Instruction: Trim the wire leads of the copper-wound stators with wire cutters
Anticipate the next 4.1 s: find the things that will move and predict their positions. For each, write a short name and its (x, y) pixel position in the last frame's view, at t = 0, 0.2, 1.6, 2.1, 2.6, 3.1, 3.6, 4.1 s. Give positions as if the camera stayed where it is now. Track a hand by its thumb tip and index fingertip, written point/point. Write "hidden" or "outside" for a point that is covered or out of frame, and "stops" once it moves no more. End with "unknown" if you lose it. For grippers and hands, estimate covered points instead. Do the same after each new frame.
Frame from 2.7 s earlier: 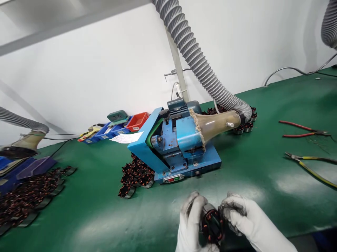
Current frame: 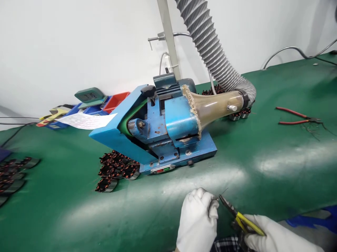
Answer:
yellow-handled wire cutters: (240, 218) (236, 219) (292, 120) (269, 124) (265, 130) stops
copper-wound stator: (213, 206) (213, 206) (226, 175) hidden hidden hidden hidden (221, 165)
left hand: (209, 204)/(215, 207) (209, 205)/(214, 207) (232, 200)/(225, 168) (247, 184)/(244, 168) (246, 183)/(242, 171) (231, 170)/(227, 153) (235, 176)/(244, 176) (231, 166)/(233, 162)
right hand: (244, 241)/(235, 239) (237, 241)/(229, 235) (282, 122)/(283, 119) (267, 128)/(272, 116) (228, 134)/(231, 125) (218, 142)/(222, 127) (218, 145)/(215, 134) (224, 139)/(218, 140)

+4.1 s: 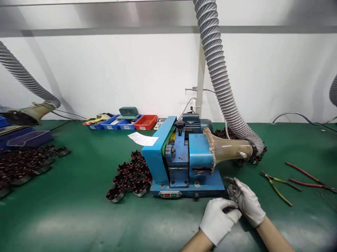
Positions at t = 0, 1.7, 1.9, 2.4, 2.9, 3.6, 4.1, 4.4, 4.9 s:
copper-wound stator: (140, 188) (173, 235) (200, 245) (211, 241) (212, 236) (209, 241) (208, 243) (213, 245) (213, 245)
left hand: (238, 212)/(241, 207) (172, 245)/(172, 233) outside/(189, 216) outside/(205, 227) outside/(206, 217) outside/(206, 215) outside/(208, 229) outside/(212, 209) outside/(213, 211)

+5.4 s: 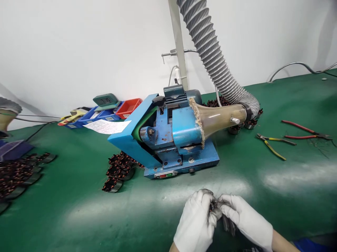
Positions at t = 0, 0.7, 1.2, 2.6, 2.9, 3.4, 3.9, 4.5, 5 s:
yellow-handled wire cutters: (269, 142) (269, 142) (269, 142) (269, 142) (269, 142) (269, 142) (269, 142) (264, 145) (250, 227)
copper-wound stator: (214, 206) (218, 207) (217, 208) (214, 232) (209, 234) (207, 220) (206, 215) (213, 212) (219, 210)
left hand: (212, 213)/(217, 205) (211, 211)/(218, 210) (210, 213)/(219, 207) (216, 236)/(208, 204) (213, 231)/(214, 223) (212, 230)/(220, 226) (211, 234)/(210, 205) (211, 215)/(220, 213) (211, 212)/(217, 214)
right hand: (217, 204)/(222, 215) (227, 204)/(221, 205) (223, 209)/(218, 212) (231, 219)/(223, 222) (227, 220)/(219, 222) (224, 208)/(220, 211) (240, 204)/(231, 205) (260, 148)/(270, 145) (252, 240)/(243, 224)

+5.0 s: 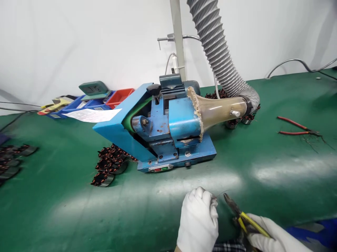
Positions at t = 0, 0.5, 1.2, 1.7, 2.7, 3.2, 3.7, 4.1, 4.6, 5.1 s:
yellow-handled wire cutters: (243, 218) (232, 220) (270, 165) (297, 134) hidden hidden (265, 142) stops
copper-wound stator: (214, 203) (214, 204) (222, 193) (227, 186) hidden hidden hidden hidden hidden hidden
copper-wound stator: (103, 180) (103, 180) (103, 180) (103, 180) (103, 180) (100, 184) (191, 197) (203, 200) stops
right hand: (246, 230)/(236, 215) (234, 234)/(228, 219) (265, 159)/(255, 157) (283, 138)/(286, 128) unknown

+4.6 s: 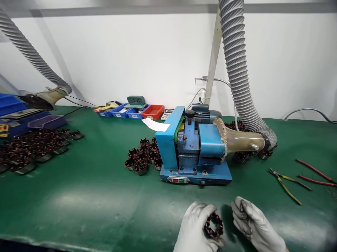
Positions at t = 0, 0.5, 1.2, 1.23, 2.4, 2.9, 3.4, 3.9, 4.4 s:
copper-wound stator: (214, 225) (213, 224) (215, 225) (215, 224) (213, 226) (213, 225) (216, 230) (217, 232) (222, 231)
left hand: (216, 242)/(215, 209) (215, 246)/(208, 201) (223, 237)/(211, 213) (224, 237)/(211, 214) (219, 241)/(216, 208) (215, 239)/(212, 202) (220, 245)/(216, 218) outside/(220, 203) (216, 238)/(223, 229)
right hand: (237, 200)/(240, 212) (209, 209)/(217, 214) (237, 216)/(218, 216) (233, 218)/(219, 218) (237, 219)/(236, 225) (228, 219)/(217, 218) (244, 232)/(231, 230) (224, 249)/(207, 214) (223, 225)/(229, 240)

